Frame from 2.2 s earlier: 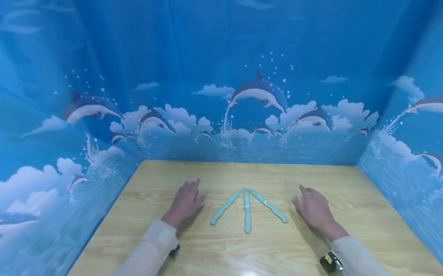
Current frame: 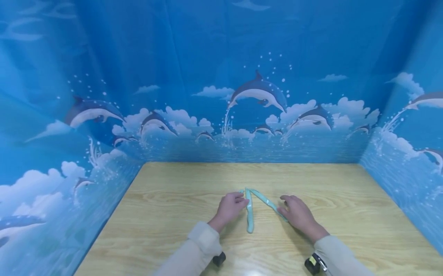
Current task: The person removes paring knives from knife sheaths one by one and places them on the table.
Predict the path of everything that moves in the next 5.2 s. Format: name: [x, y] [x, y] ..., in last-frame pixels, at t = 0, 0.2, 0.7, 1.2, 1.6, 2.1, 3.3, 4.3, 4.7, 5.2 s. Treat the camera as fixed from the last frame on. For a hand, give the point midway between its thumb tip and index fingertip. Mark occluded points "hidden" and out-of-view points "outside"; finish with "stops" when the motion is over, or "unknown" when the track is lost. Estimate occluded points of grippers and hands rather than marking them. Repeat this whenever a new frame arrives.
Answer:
mint green paring knife: [270, 205] [270, 205] [270, 205] [270, 205] [270, 205] [270, 204] [269, 201] [265, 201] [262, 202] [260, 203]
mint green knife sheath: [260, 195] [260, 195] [260, 195] [260, 195] [260, 195] [260, 195] [259, 191] [256, 190] stops
left hand: [246, 198] [247, 199] [251, 200] [253, 200] [255, 201] [257, 201] [254, 195] [253, 190] stops
right hand: [279, 204] [279, 205] [277, 207] [277, 207] [275, 210] [275, 212] [275, 208] [269, 209] [266, 210] [262, 212]

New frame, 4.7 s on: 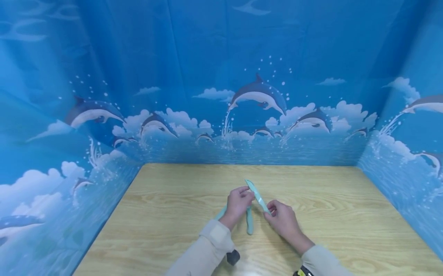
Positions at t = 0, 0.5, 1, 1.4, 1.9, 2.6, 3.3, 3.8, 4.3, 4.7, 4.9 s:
mint green paring knife: [262, 203] [259, 204] [257, 206] [256, 207] [256, 208] [254, 210] [251, 213] [252, 214] [254, 217] [256, 218] [258, 219]
mint green knife sheath: [253, 190] [253, 191] [252, 190] [252, 191] [252, 193] [251, 195] [251, 197] [253, 198] [256, 202] [259, 202] [260, 202]
left hand: [251, 190] [253, 192] [252, 193] [252, 194] [251, 193] [250, 195] [249, 197] [252, 199] [255, 203] [257, 205] [258, 205]
right hand: [265, 212] [262, 214] [259, 216] [257, 216] [256, 218] [254, 219] [258, 217] [264, 207] [268, 196] [265, 193] [264, 192]

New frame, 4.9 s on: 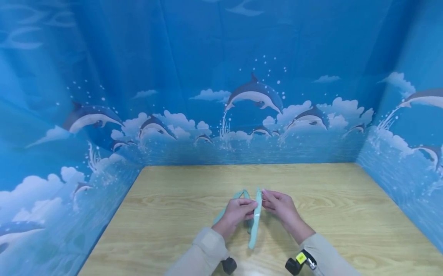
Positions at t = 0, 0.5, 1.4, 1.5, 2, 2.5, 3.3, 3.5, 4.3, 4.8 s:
left hand: [257, 204] [257, 205] [258, 207] [259, 208] [260, 213] [261, 221] stops

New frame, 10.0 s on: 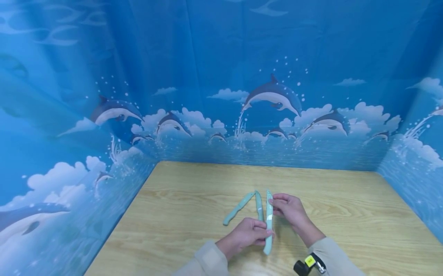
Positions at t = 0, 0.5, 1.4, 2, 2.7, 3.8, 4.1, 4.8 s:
left hand: [272, 232] [273, 233] [273, 235] [273, 236] [273, 237] [274, 239] stops

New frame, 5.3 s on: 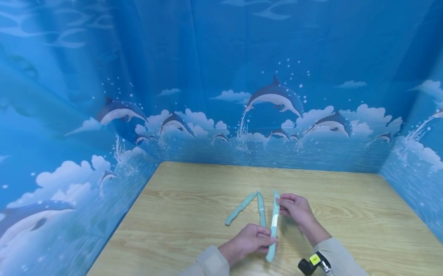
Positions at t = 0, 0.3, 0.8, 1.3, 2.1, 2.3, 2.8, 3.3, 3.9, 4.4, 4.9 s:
mint green paring knife: [274, 228] [274, 228] [275, 229] [275, 230] [275, 231] [276, 231] [277, 234] [278, 235] [282, 234] [287, 235] [295, 236]
mint green knife sheath: [276, 202] [277, 202] [277, 202] [278, 201] [279, 200] [280, 200] [283, 200] [288, 199] [299, 201] [302, 204] [305, 207]
left hand: [276, 241] [276, 241] [276, 242] [276, 243] [277, 244] [277, 244] [279, 247] [279, 248] [283, 247] [288, 246] [296, 247]
right hand: [278, 199] [278, 198] [279, 198] [280, 198] [281, 196] [281, 196] [285, 195] [290, 194] [300, 196] [303, 199] [307, 203]

